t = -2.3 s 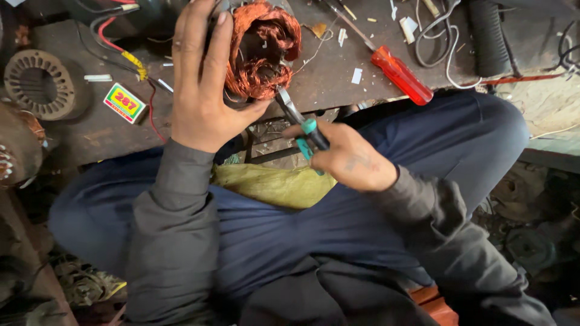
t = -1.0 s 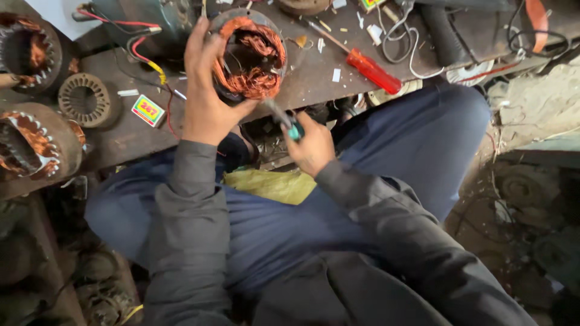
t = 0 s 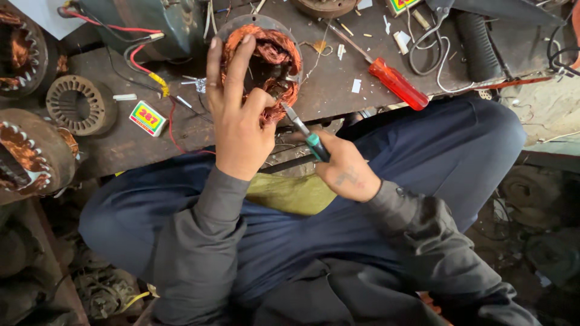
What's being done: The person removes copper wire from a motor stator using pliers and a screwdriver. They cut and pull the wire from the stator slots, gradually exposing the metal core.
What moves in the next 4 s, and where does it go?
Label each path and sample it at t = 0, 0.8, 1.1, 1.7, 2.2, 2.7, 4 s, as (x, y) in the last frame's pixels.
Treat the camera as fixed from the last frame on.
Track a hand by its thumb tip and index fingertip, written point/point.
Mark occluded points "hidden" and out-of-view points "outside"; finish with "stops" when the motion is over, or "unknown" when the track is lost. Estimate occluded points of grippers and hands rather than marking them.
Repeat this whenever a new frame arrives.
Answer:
motor stator with copper windings: (256, 65) (266, 72) (267, 75) (261, 69) stops
pliers with teal and black handles: (310, 139) (311, 139) (314, 160) (319, 153) (315, 151) stops
left hand: (272, 107)/(262, 108) (275, 110)/(264, 119) (273, 110)/(267, 118) (274, 109)/(266, 116) (281, 111)/(266, 119) (282, 113)/(270, 120) (277, 109)/(271, 119)
right hand: (323, 168)/(295, 136) (292, 145)/(304, 154) (306, 161)/(308, 151) (331, 172)/(313, 153) (314, 160)/(304, 147) (306, 153)/(316, 141) (323, 168)/(308, 153)

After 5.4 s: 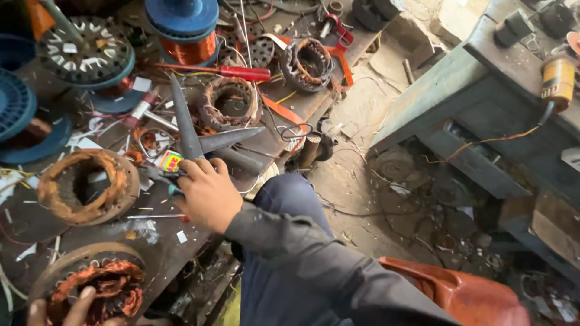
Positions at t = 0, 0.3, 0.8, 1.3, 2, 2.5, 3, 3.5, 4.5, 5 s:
motor stator with copper windings: hidden (99, 257) (80, 315) outside (122, 280) (161, 292) (164, 290) (147, 277) (141, 299) (108, 264)
pliers with teal and black handles: (170, 184) (186, 170) stops
right hand: (179, 200)/(179, 181) (121, 242)/(109, 212) (125, 324)/(113, 283) outside (159, 319)/(148, 303) (198, 315)/(187, 292) (192, 313)/(179, 282) (188, 316)/(171, 282) outside/(123, 289) (139, 315)/(144, 278)

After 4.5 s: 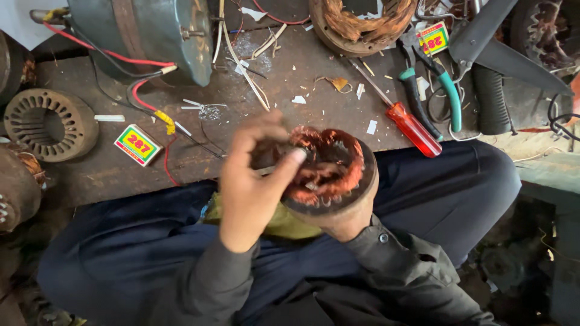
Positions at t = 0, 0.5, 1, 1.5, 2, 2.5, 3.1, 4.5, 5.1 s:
motor stator with copper windings: (328, 174) (327, 113) (332, 115) (323, 104) (322, 109) (312, 91) (336, 107) (344, 132) (329, 144)
left hand: (296, 156)/(276, 143) (373, 116)/(337, 81) (376, 97)/(343, 74) (356, 74)/(324, 68) (342, 53)/(306, 47) (338, 22)/(294, 26) (374, 76)/(336, 66) (376, 140)/(346, 104) (369, 104)/(330, 96)
right hand: (297, 189)/(308, 144) (287, 171)/(313, 144) (291, 157)/(316, 139) (303, 143)/(308, 139) (307, 165)/(321, 149) (319, 149)/(335, 139) (315, 151)/(318, 126) (313, 179)/(308, 164) (307, 223)/(318, 195)

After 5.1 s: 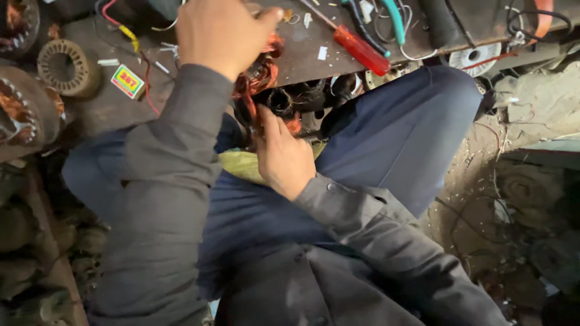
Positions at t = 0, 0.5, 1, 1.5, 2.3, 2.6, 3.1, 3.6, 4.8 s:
motor stator with copper windings: (256, 59) (243, 52) (236, 54) (233, 55) (237, 57) (237, 51) (231, 58) (228, 52) (233, 60)
left hand: (275, 13)/(246, 14) (257, 17)/(222, 12) (250, 15)/(204, 13) (238, 11)/(198, 14) (247, 20)/(205, 9) (246, 21)/(202, 7) (236, 16)/(199, 18) (240, 23)/(191, 8) (247, 29)/(193, 11)
right hand: (256, 140)/(260, 111) (256, 73)/(271, 87) (253, 95)/(262, 112) (246, 69)/(269, 67) (255, 84)/(265, 77) (240, 91)/(242, 82) (266, 91)/(272, 86) (248, 83)/(258, 87) (244, 80)/(259, 91)

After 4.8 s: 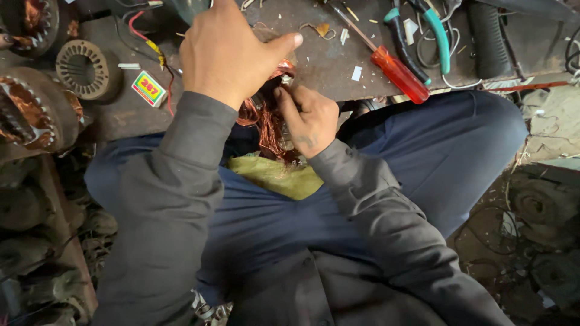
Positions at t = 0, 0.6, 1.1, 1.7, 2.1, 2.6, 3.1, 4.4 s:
motor stator with copper windings: (270, 71) (261, 75) (255, 78) (256, 75) (260, 76) (259, 66) (269, 71) (289, 25)
looped bundle of copper wire: (286, 98) (306, 116) (429, 66) (429, 32) (361, 36) stops
left hand: (291, 39)/(234, 13) (274, 36)/(213, 5) (267, 35)/(209, 8) (268, 33)/(209, 6) (271, 36)/(212, 7) (279, 46)/(217, 5) (293, 55)/(227, 5) outside
right hand: (279, 92)/(292, 103) (312, 123)/(312, 137) (418, 84)/(406, 93) outside/(443, 1) (278, 140)/(290, 110) (291, 141)/(290, 131) (294, 151)/(293, 133) (276, 93)/(294, 88)

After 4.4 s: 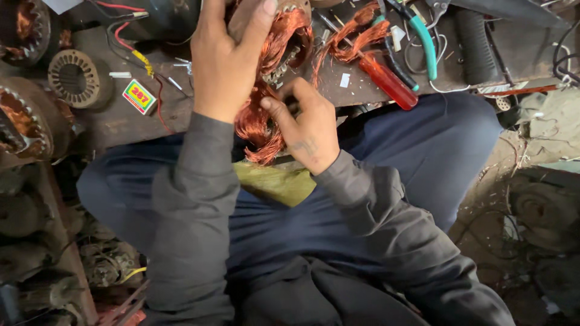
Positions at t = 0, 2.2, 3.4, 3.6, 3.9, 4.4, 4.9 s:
motor stator with copper windings: (275, 36) (291, 36) (270, 50) (271, 53) (272, 51) (272, 48) (277, 46)
left hand: (267, 11)/outside (286, 0)/(270, 8) (254, 32)/(226, 14) (263, 31)/(236, 24) (266, 25)/(239, 13) (272, 27)/(244, 4) (259, 18)/outside
right hand: (265, 103)/(283, 97) (283, 69)/(278, 86) (265, 100)/(269, 105) (266, 101)/(270, 108) (265, 108)/(277, 107) (274, 117)/(274, 109) (296, 120)/(302, 95)

